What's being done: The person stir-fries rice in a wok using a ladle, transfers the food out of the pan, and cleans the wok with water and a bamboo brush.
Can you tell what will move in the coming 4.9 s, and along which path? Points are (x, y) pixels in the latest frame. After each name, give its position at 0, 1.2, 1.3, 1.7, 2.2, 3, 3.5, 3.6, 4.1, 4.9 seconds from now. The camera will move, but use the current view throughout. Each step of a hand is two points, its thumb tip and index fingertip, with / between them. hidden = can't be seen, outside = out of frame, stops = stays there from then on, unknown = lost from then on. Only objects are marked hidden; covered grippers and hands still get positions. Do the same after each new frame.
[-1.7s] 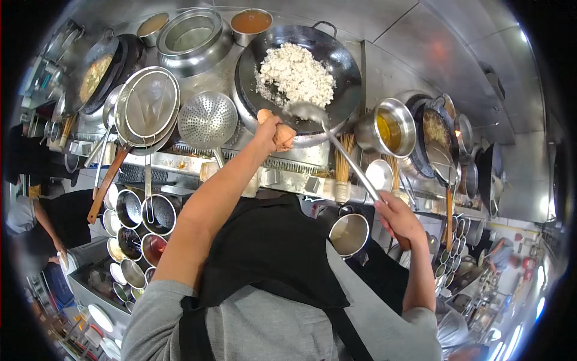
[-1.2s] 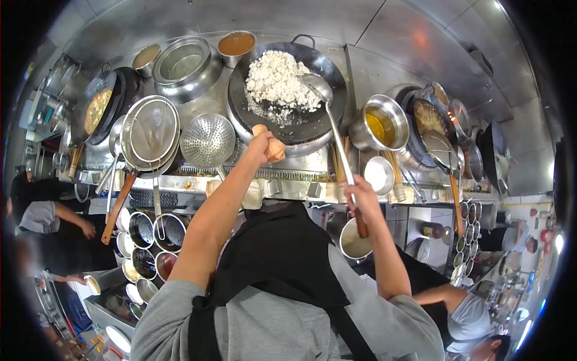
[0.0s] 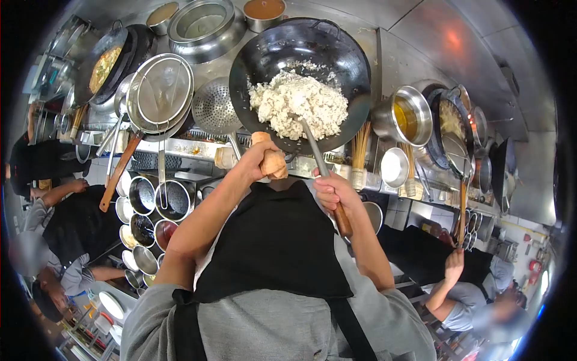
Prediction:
black wok: (300, 86) outside outside outside outside hidden hidden hidden hidden hidden
metal ladle with wooden handle: (319, 161) hidden hidden hidden outside hidden hidden hidden hidden hidden
rolled orange cloth: (270, 156) outside outside outside outside outside hidden hidden hidden hidden
left hand: (276, 146)/(278, 147) outside outside outside outside unknown

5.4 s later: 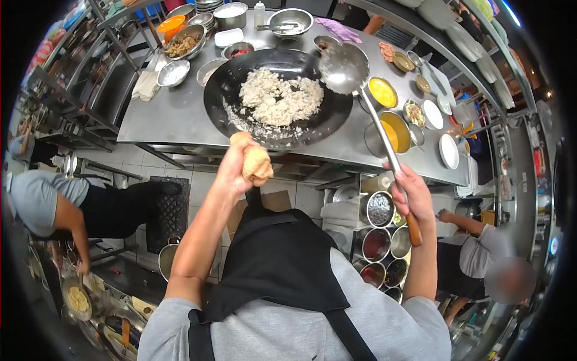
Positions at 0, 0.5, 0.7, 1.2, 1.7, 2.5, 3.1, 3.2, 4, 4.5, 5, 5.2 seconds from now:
black wok: (278, 99) (291, 147) (284, 148) (248, 119) (258, 103) (308, 129) (312, 138) (304, 127) (278, 54) (270, 34) stops
metal ladle with wooden handle: (380, 134) (325, 191) (336, 165) (324, 91) (332, 161) (382, 158) (349, 192) (352, 179) (362, 104) (297, 76) (313, 55) (306, 61)
rolled orange cloth: (252, 160) (252, 203) (241, 212) (219, 191) (237, 165) (278, 209) (266, 200) (260, 191) (230, 92) (224, 66) (221, 74) (226, 74)
left hand: (256, 142)/(258, 152) (258, 191)/(261, 195) (246, 203)/(251, 200) (223, 180)/(227, 180) (240, 153)/(243, 155) (283, 200)/(282, 195) (274, 189)/(278, 191) (266, 179)/(268, 178) (238, 85)/(241, 89) (232, 58)/(232, 62) (228, 64)/(230, 68) (234, 64)/(235, 68)
right hand: (398, 173)/(386, 167) (346, 206)/(330, 207) (364, 188)/(346, 189) (330, 110)/(334, 101) (390, 197)/(383, 180) (399, 209)/(400, 197) (373, 228)/(357, 223) (377, 216)/(361, 212) (356, 136)/(365, 130) (317, 104)/(318, 98) (331, 72)/(315, 74) (322, 77)/(309, 83)

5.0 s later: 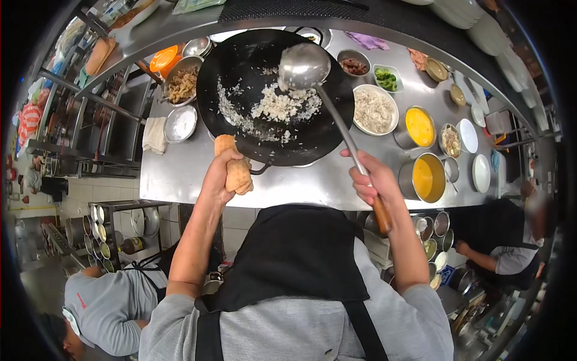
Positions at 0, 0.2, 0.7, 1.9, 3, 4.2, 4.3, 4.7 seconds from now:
black wok: (275, 97) (278, 98) (278, 101) (266, 83) (301, 83) (338, 81) (337, 80) (343, 81)
metal ladle with wooden handle: (341, 128) (332, 130) (337, 126) (319, 121) (362, 136) (333, 110) (341, 125) (349, 114)
rolled orange cloth: (234, 167) (240, 166) (240, 169) (218, 139) (235, 127) (278, 98) (275, 96) (274, 90)
left hand: (240, 154)/(244, 153) (246, 153)/(250, 153) (245, 155)/(249, 154) (224, 126)/(226, 128) (244, 113)/(242, 115) (291, 87)/(285, 87) (289, 85)/(283, 86) (290, 82)/(284, 81)
right hand: (362, 153)/(344, 156) (352, 155)/(337, 160) (358, 155)/(342, 158) (344, 157)/(345, 140) (390, 170)/(390, 156) (355, 162)/(352, 149) (363, 168)/(366, 153) (363, 155)/(365, 143)

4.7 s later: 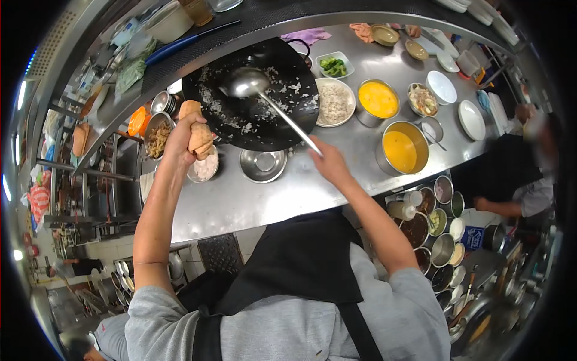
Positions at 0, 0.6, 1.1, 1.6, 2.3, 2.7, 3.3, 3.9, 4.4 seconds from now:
black wok: (252, 95) (222, 117) (204, 148) (204, 166) (312, 223) outside outside outside outside
metal ladle with wooden handle: (287, 118) (320, 134) (274, 178) (287, 186) (379, 266) outside outside outside outside
rolled orange cloth: (197, 130) (180, 172) (189, 245) (201, 267) (300, 234) (367, 305) outside outside (377, 303)
white round plate: (278, 113) (278, 113) (278, 113) (275, 114) (243, 106) (243, 106) hidden hidden hidden
left hand: (204, 119)/(203, 119) (183, 160)/(184, 160) (185, 231)/(191, 230) (195, 255)/(201, 249) (298, 240)/(308, 222) (368, 327)/(383, 321) outside outside (381, 310)/(384, 303)
right hand: (311, 151)/(312, 139) (342, 173)/(342, 161) (290, 152)/(291, 138) (286, 111)/(282, 106) (362, 315)/(366, 310) outside outside outside (396, 326)/(397, 321)

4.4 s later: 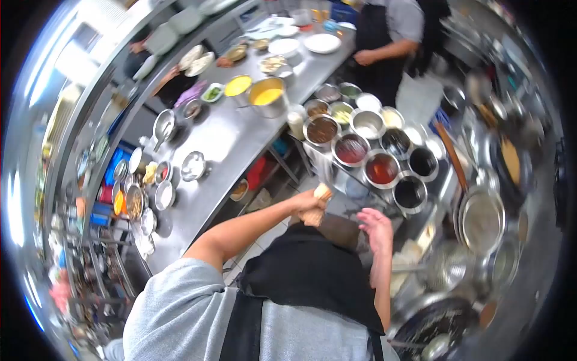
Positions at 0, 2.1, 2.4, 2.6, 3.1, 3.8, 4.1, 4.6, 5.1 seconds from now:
rolled orange cloth: (316, 205) (159, 78) (159, 78) (159, 78) (159, 78) (159, 78) (159, 78) (159, 78) hidden
left hand: (325, 208)/(328, 202) (42, 173)/(15, 174) (83, 225)/(43, 228) (60, 217)/(28, 209) (45, 225)/(19, 213) (94, 244)/(64, 230) (83, 215)/(58, 195) unknown

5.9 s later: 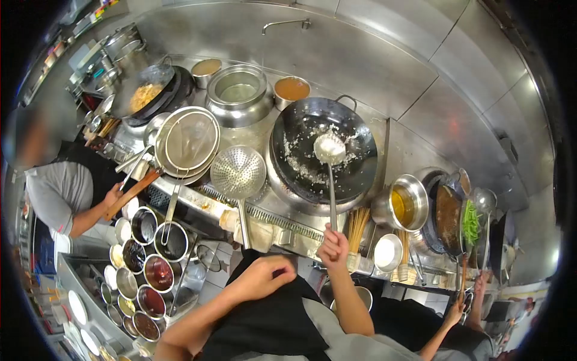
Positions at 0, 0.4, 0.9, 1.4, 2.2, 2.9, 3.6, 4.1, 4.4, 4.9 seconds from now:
metal ladle with wooden handle: (332, 194) (314, 119) (270, 86) (256, 85) (275, 126) (312, 193) (239, 115) (233, 108) (256, 130) (311, 212)
bamboo wok brush: (356, 235) (356, 235) (356, 235) (356, 235) (356, 235) (356, 235) (356, 235) (346, 234) (347, 233) (346, 170)
left hand: (293, 278)/(291, 273) (313, 207)/(311, 199) (296, 217)/(304, 191) (240, 238)/(238, 238) (263, 146)/(276, 160) (279, 245)/(272, 240) (239, 147)/(235, 145) (232, 121)/(226, 125) (240, 149)/(234, 154) (298, 230)/(290, 237)
right hand: (335, 232)/(329, 227) (323, 163)/(322, 160) (279, 90)/(279, 92) (260, 112)/(262, 110) (264, 167)/(265, 165) (313, 283)/(318, 274) (316, 282)/(318, 282) (338, 260)/(350, 258) (335, 255)/(339, 254) (354, 203)/(363, 182)

